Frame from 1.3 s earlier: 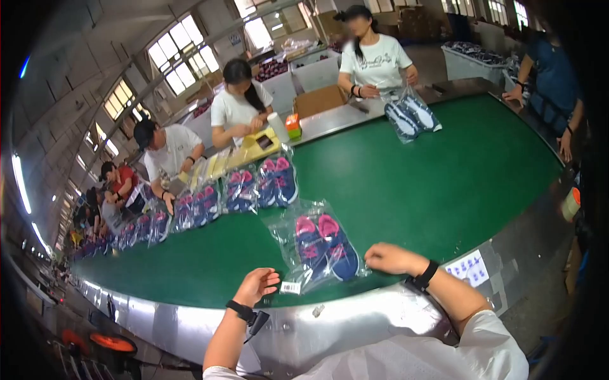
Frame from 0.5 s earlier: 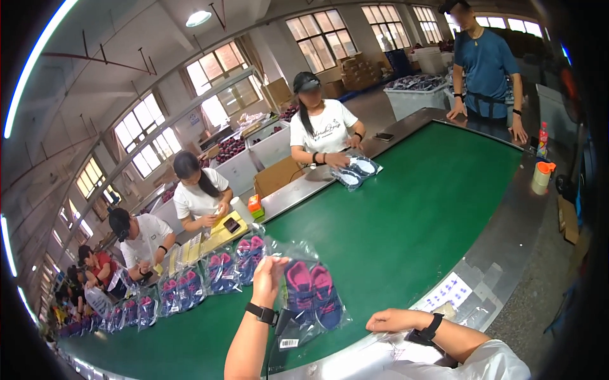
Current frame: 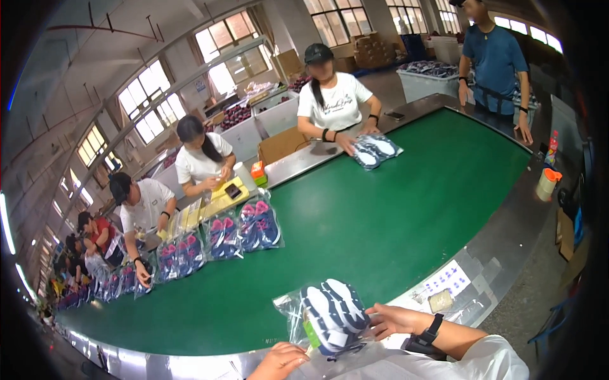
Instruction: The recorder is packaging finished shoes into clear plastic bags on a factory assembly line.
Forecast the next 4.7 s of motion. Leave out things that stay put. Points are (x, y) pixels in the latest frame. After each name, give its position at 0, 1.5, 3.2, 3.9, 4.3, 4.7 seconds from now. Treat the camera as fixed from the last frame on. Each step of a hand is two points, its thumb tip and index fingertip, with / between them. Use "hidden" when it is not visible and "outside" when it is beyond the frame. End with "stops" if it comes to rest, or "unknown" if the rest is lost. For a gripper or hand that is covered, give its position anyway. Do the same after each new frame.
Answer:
bagged pair of navy and pink sneakers: (332, 315) (343, 300) (333, 301) (345, 301) (337, 298) (339, 295)
small beige square pad: (441, 301) (441, 301) (325, 362) (268, 377) outside outside
left hand: (301, 361)/(306, 361) (325, 360)/(326, 362) (312, 370)/(310, 358) (240, 368)/(244, 360) (309, 345)/(305, 333) (327, 329)/(326, 326)
right hand: (377, 304)/(364, 315) (486, 285)/(483, 273) (352, 348)/(346, 340) (380, 341)/(373, 317) (372, 334)/(371, 324) (354, 319)/(355, 316)

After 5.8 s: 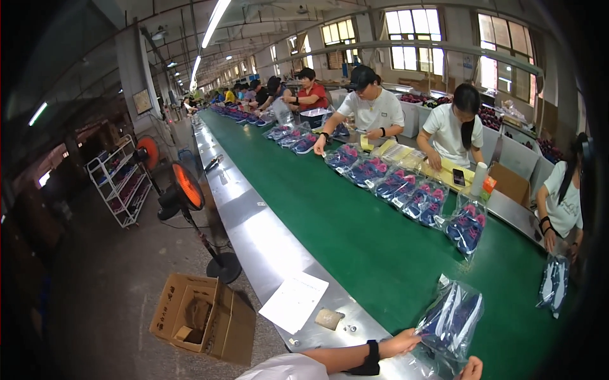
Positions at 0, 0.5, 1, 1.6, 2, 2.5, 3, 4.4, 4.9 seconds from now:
bagged pair of navy and pink sneakers: (450, 323) (457, 322) (470, 328) (475, 334) (476, 334) (481, 338) (487, 343) (472, 346) (472, 348)
left hand: (422, 335)/(418, 340) (394, 355)/(392, 357) (397, 368)/(392, 372) (408, 365)/(399, 369) (409, 362)/(396, 368) (402, 362)/(399, 364) (420, 371)/(416, 374) (389, 349)/(380, 350) (398, 341)/(391, 348)
right hand: (470, 362)/(471, 357) outside (412, 373)/(415, 369) (395, 373)/(401, 371) (394, 372)/(399, 370) (400, 374)/(407, 370) (409, 374)/(414, 367) unknown

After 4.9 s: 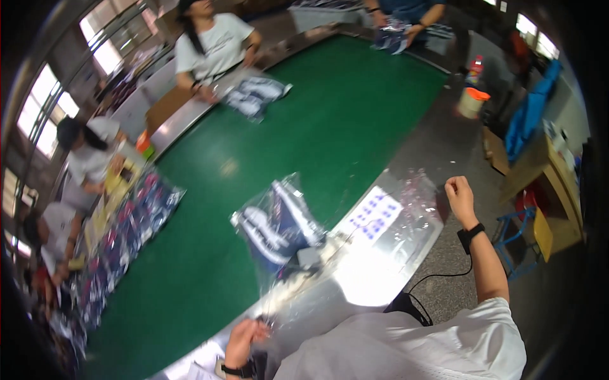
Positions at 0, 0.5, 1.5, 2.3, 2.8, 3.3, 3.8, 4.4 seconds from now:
bagged pair of navy and pink sneakers: (282, 233) (282, 233) (284, 253) (270, 233) (263, 122) stops
left hand: (254, 323)/(262, 327) (275, 308)/(280, 288) (248, 275)/(255, 285) (263, 298)/(266, 291) (240, 307)/(251, 297) (301, 316)/(303, 289) (373, 327)/(376, 322) (377, 318)/(386, 320)
right hand: (448, 187)/(450, 185) (353, 264)/(332, 262) (322, 246)/(331, 250) (277, 286)/(268, 273) (206, 242)/(203, 234) (159, 274)/(162, 270) (138, 310)/(141, 295) (415, 354)/(423, 351)

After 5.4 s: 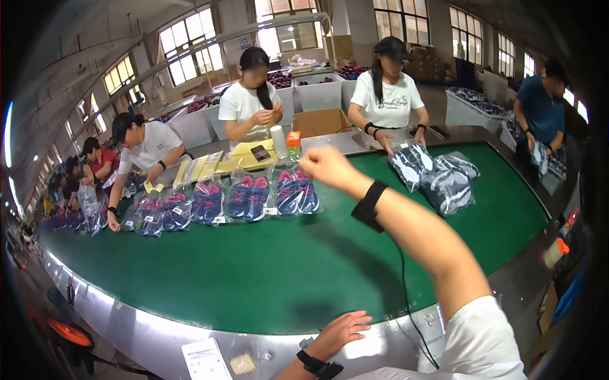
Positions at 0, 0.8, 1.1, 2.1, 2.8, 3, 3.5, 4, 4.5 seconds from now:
bagged pair of navy and pink sneakers: (296, 192) (306, 191) (307, 192) (310, 190) (310, 222) (306, 281) (306, 305) (295, 302) (291, 288)
left hand: (352, 317)/(365, 314) (333, 317)/(348, 316) (330, 317)/(344, 317) (315, 318)/(331, 320) (302, 320)/(318, 320) (292, 326)/(307, 326) (255, 280)/(260, 280) (267, 250)/(272, 256) (217, 309)/(219, 309)
right hand: (304, 163)/(308, 169) (322, 212)/(326, 215) (325, 208)/(330, 214) (325, 204)/(324, 208) (309, 257)/(310, 258) (311, 318)/(309, 316) (348, 285)/(348, 286) (335, 261)/(332, 264) (327, 317)/(329, 315)

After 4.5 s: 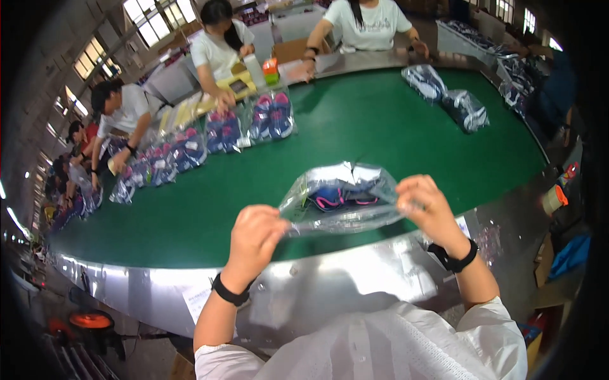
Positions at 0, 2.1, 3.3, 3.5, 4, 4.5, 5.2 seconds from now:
bagged pair of navy and pink sneakers: (341, 195) (354, 204) (363, 211) (364, 210) (368, 207) (382, 205) (330, 219)
left hand: (281, 230)/(285, 228) (304, 260)/(306, 259) (322, 301)/(328, 300) (326, 304)/(334, 301) (335, 289)/(336, 300) (338, 287)/(332, 297) (258, 282)/(258, 292)
right hand: (404, 208)/(405, 206) (405, 244)/(406, 244) (325, 302)/(325, 296) (331, 297)/(332, 292) (340, 304)/(342, 303) (360, 304)/(363, 304) (498, 251)/(497, 252)

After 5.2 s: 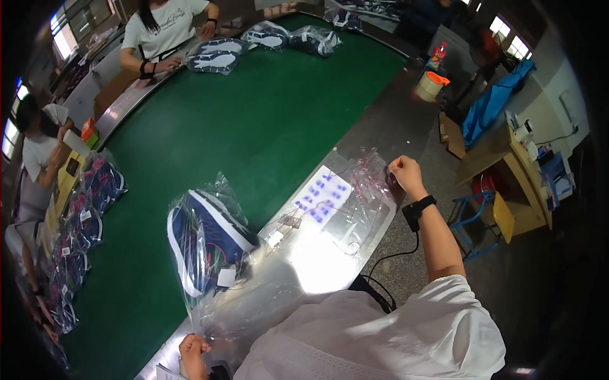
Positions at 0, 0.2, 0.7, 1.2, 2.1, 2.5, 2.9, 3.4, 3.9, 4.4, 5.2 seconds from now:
bagged pair of navy and pink sneakers: (209, 243) (210, 242) (213, 239) (214, 237) (215, 242) (197, 288) (204, 288) (216, 284) (209, 276) (204, 270) (194, 300)
left hand: (197, 335)/(203, 343) (201, 339)/(210, 348) (197, 335)/(205, 341) (198, 314)/(183, 292) (205, 319)/(208, 299) (195, 356)/(193, 338) (160, 320)/(172, 309) (190, 314)/(192, 308) (198, 329)/(189, 314) (210, 333)/(188, 318) (226, 379)/(209, 368)
right hand: (393, 167)/(393, 168) (405, 162)/(410, 158) (433, 177)/(432, 175) (299, 270)/(271, 269) (277, 273)/(271, 264) (264, 290)/(265, 293) (246, 248)/(254, 261) (256, 264)/(263, 261) (259, 286)/(246, 271) (249, 297)/(238, 266) (238, 282)/(240, 276)

